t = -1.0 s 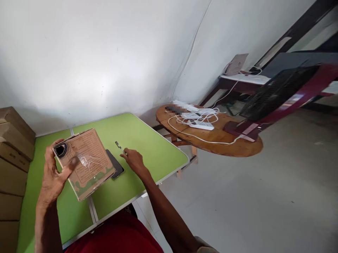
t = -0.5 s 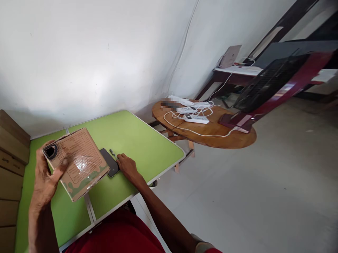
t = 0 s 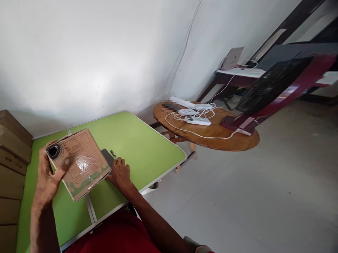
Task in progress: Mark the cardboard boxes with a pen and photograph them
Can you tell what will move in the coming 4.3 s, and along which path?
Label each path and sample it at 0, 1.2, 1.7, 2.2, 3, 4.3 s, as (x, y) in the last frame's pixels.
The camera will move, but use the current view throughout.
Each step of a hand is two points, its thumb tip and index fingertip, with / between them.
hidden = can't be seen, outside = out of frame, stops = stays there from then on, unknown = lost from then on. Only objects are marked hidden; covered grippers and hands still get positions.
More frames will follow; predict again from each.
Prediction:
green-printed coconut cardboard box: (80, 164) (75, 171) (89, 168) (103, 164) (67, 159) (84, 131)
smartphone: (108, 160) (103, 158) (63, 180) (82, 175) (106, 178) (104, 178)
right hand: (107, 174)/(113, 164) (107, 180)/(96, 173) (58, 214)/(57, 194) (84, 205)/(78, 188) (102, 181)/(104, 181) (93, 145)/(100, 120)

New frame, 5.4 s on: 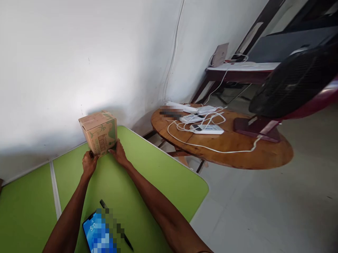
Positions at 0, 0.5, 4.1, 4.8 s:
green-printed coconut cardboard box: (99, 133) (96, 127) (89, 157) (89, 157)

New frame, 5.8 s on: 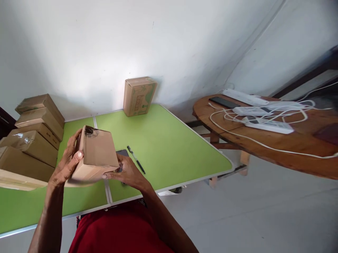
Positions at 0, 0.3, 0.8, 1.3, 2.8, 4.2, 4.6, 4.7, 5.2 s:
plain squarish cardboard box: (95, 155) (100, 159) (100, 165) (104, 174) (98, 157) (104, 167) (105, 165) (105, 165) (102, 161)
pen: (136, 160) (136, 160) (136, 160) (136, 160) (135, 150) (123, 144) (131, 137) (132, 136) (137, 143)
right hand: (101, 176)/(104, 163) (108, 179)/(110, 166) (102, 151)/(109, 137) (97, 146)/(107, 144) (139, 158)/(140, 158) (104, 146)/(107, 151) (111, 137)/(110, 140) (119, 133)/(115, 136) (140, 149)/(140, 151)

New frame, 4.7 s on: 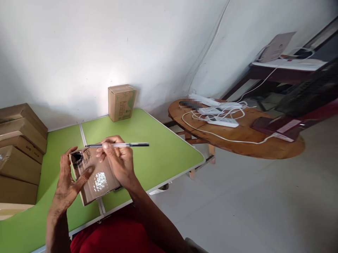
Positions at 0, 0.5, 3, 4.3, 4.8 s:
plain squarish cardboard box: (95, 176) (92, 172) hidden (86, 174) (82, 178)
smartphone: (116, 173) (116, 173) (102, 180) (114, 175) (116, 176)
pen: (118, 145) (125, 149) (125, 161) stops
right hand: (106, 142)/(103, 145) (128, 154)/(129, 156) (104, 211)/(92, 175) (117, 175)/(117, 174) (102, 165)/(76, 186)

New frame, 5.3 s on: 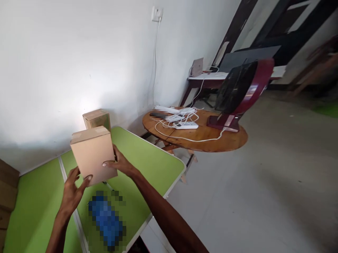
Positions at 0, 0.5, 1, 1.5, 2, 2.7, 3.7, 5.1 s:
plain squarish cardboard box: (94, 155) (110, 137) (108, 134) (107, 140) stops
left hand: (90, 175)/(86, 168) (107, 152)/(104, 150) (107, 152)/(104, 150) (83, 191)/(81, 186) unknown
right hand: (102, 165)/(104, 144) (118, 149)/(118, 141) (117, 147)/(117, 140) (121, 159)/(123, 154) outside/(29, 245) outside/(33, 237) (60, 207)/(38, 248) (45, 230)/(51, 209)

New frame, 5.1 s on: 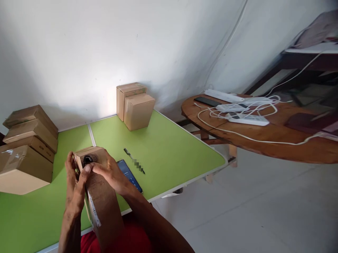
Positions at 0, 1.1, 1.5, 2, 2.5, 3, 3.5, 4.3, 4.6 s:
narrow cardboard box with white label: (101, 197) (98, 189) (94, 191) (101, 200) (103, 198) (102, 196) (105, 198) (103, 202) (96, 193)
pen: (134, 161) (134, 161) (133, 155) (134, 159) (121, 168) (134, 160) (129, 156) (121, 161) (137, 137)
left hand: (85, 162)/(72, 150) (90, 158)/(74, 146) (89, 171)/(74, 152) (96, 175)/(78, 154) (96, 175)/(77, 155) (97, 176)/(77, 155) (98, 177)/(78, 154) (97, 175)/(78, 155) (88, 174)/(74, 156)

